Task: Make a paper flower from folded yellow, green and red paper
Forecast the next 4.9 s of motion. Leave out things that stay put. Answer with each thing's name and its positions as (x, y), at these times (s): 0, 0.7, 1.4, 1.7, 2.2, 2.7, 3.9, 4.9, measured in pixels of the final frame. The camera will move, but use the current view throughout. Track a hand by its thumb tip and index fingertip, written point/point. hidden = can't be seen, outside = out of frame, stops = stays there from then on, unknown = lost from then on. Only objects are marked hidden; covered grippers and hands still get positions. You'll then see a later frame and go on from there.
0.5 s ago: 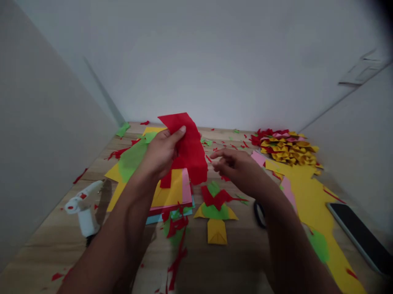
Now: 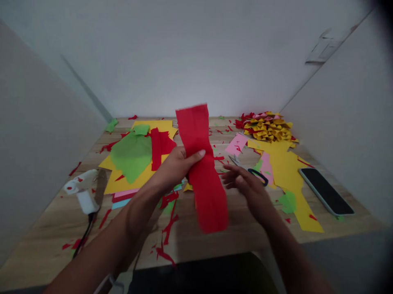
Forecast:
long red paper strip: (202, 167) (208, 187) (225, 212) (199, 214) (190, 223) (186, 230) (194, 206) (178, 185)
left hand: (210, 153)/(206, 163) (188, 177)/(195, 174) (190, 227)/(183, 240) (185, 222)/(184, 230) (184, 206)/(181, 229) (186, 222)/(187, 232) (197, 200)/(192, 207) (182, 173)/(181, 181)
right hand: (230, 178)/(222, 170) (211, 174)/(212, 177) (230, 209)/(233, 215) (219, 221)/(212, 222) (209, 225)/(197, 218) (195, 240)/(190, 220) (237, 183)/(239, 181) (250, 173)/(252, 160)

